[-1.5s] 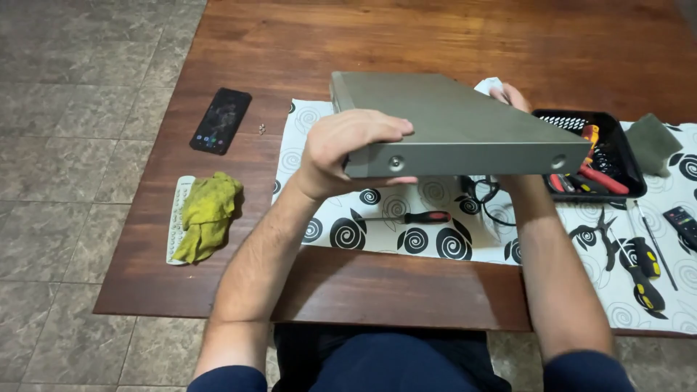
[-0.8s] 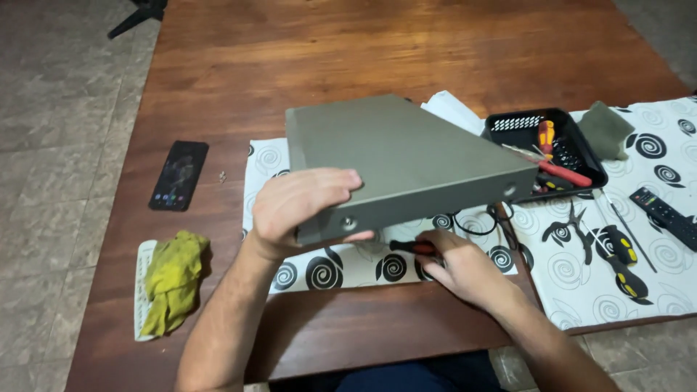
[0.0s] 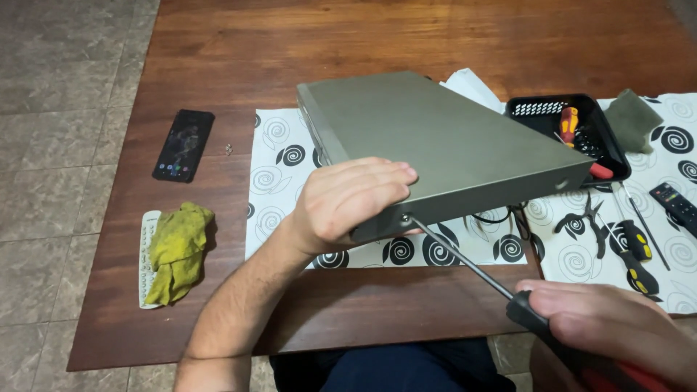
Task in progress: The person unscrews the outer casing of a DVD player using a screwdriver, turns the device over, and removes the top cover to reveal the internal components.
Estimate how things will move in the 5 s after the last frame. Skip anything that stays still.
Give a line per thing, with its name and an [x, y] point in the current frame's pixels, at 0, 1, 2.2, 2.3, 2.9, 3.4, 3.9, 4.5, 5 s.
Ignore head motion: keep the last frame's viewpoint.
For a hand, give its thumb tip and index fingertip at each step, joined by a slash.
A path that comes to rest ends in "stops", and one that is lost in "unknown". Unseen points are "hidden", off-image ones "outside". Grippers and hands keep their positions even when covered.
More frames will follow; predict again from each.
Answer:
grey DVD player: [425, 147] [426, 150] [432, 145] [431, 144] [428, 151] [438, 154] [440, 154] [440, 157] [446, 156]
red and black screwdriver: [534, 316] [496, 342] [550, 310] [548, 309] [506, 340] [593, 308] [566, 352] [593, 345] [602, 335]
small silver screw: [405, 220] [408, 218] [426, 202] [428, 202] [433, 213] [455, 211] [455, 210] [458, 215] [463, 222]
left hand: [418, 226]/[406, 192] [413, 222]/[407, 192] [439, 217]/[417, 179] [439, 217]/[420, 181] [445, 226]/[431, 189] [468, 228]/[450, 192] [466, 225]/[447, 186] [469, 229]/[455, 192] [477, 237]/[461, 200]
right hand: outside/[551, 318] outside/[503, 329] [550, 290]/[566, 256] [551, 300]/[574, 255] [547, 331]/[552, 295] [597, 286]/[575, 245] [593, 351]/[551, 280] [614, 351]/[633, 282] [614, 356]/[601, 294]

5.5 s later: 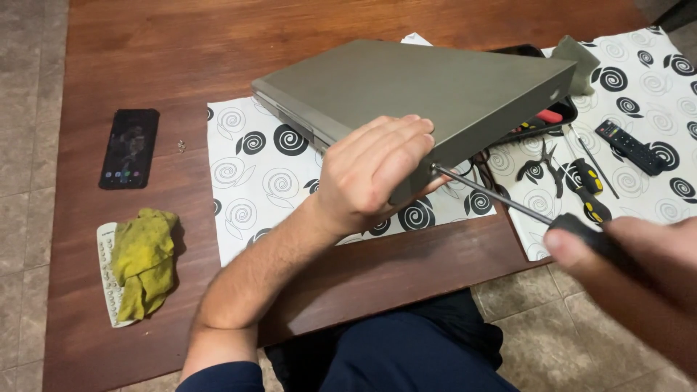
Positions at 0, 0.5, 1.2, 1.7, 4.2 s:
red and black screwdriver: [571, 238] [564, 241] [560, 231] [563, 203] [550, 187]
small silver screw: [431, 168] [428, 166] [420, 166] [422, 169] [401, 143]
left hand: [448, 176]/[429, 143] [436, 171]/[421, 143] [434, 173]/[412, 141] [440, 178]/[418, 144] [426, 162]/[393, 118]

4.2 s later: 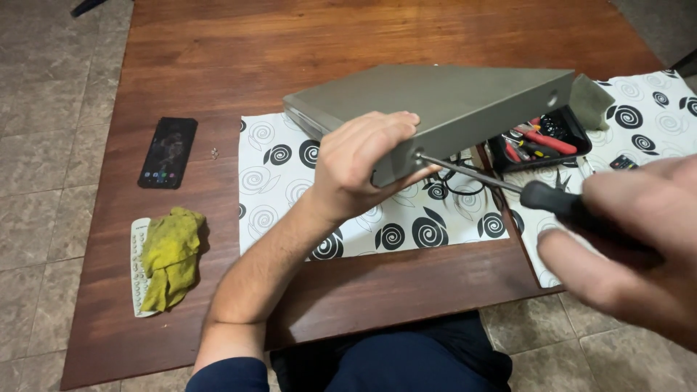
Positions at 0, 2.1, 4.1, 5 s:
grey DVD player: [425, 109] [432, 114] [350, 159] [347, 168]
red and black screwdriver: [555, 201] [571, 217] [554, 145] [461, 148]
small silver screw: [418, 156] [442, 174] [408, 144] [365, 171]
left hand: [440, 173]/[412, 131] [457, 184]/[437, 152] [331, 234]/[336, 228] [329, 278]/[341, 259]
right hand: [574, 210]/[591, 210] [610, 262]/[629, 241] [654, 179]/[615, 177] [519, 120]/[533, 122]

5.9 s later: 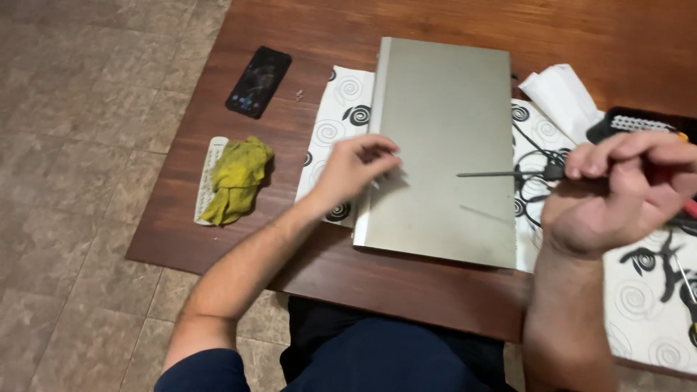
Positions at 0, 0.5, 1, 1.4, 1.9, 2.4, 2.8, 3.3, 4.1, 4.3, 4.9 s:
grey DVD player: [441, 147] [441, 147] [441, 147] [441, 147] [454, 141] [445, 141] [442, 140] [429, 140] [438, 140] [447, 140] [498, 207]
red and black screwdriver: [558, 172] [543, 181] [539, 182] [588, 201] [499, 173] [472, 190] [512, 193] [522, 210] stops
left hand: [399, 162]/[398, 151] [308, 102]/[312, 99] [296, 104]/[307, 99] [357, 144]/[352, 128] [416, 186]/[382, 139] [419, 265]/[447, 209] [433, 249]/[458, 233] [415, 242]/[444, 226] [443, 212]/[456, 205] [422, 197]/[452, 187] [382, 230]/[409, 229]
right hand: [624, 158]/[649, 160] [598, 166]/[626, 167] [601, 173]/[620, 170] [569, 194]/[572, 189] [479, 183]/[470, 164] [460, 199]/[448, 190] [495, 196]/[484, 191] [506, 220]/[508, 156] [493, 163]/[483, 147] [506, 145]/[530, 121] [616, 131]/[654, 89]

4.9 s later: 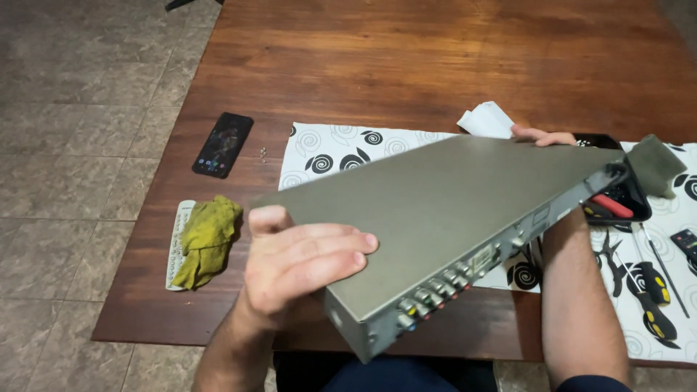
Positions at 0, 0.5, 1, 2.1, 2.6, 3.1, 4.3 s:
grey DVD player: [441, 223] [449, 182] [457, 212] [465, 169] [453, 167] [409, 164] [397, 168]
left hand: [338, 258]/[364, 254] [287, 180]/[277, 167] [316, 160]/[291, 131] [405, 281]/[346, 169] [369, 202]/[347, 170] [424, 246]/[370, 189] [457, 177]/[460, 175]
right hand: [538, 146]/[556, 108] [645, 205]/[618, 164] [579, 275]/[568, 237] [449, 170]/[433, 176] [504, 198]/[550, 121] [481, 164]/[486, 142] [478, 206]/[499, 159]

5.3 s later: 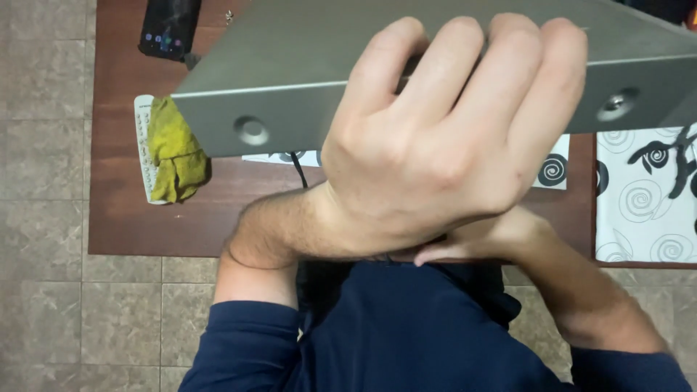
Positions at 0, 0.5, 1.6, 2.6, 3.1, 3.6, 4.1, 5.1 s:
grey DVD player: [425, 60] [455, 43] [479, 101] [470, 106] [472, 100] [460, 91] [438, 91] [451, 75]
red and black screwdriver: hidden hidden outside outside outside outside outside [668, 292]
left hand: [518, 49]/[540, 44] [545, 47]/[564, 44] [622, 119]/[664, 86] [613, 125]/[663, 97] [620, 123]/[643, 97] [599, 130]/[610, 111] [569, 151]/[574, 134] [548, 134]/[574, 113]
right hand: [416, 260]/[390, 207] [447, 209]/[453, 187] outside outside outside outside outside [655, 317]/[635, 291]

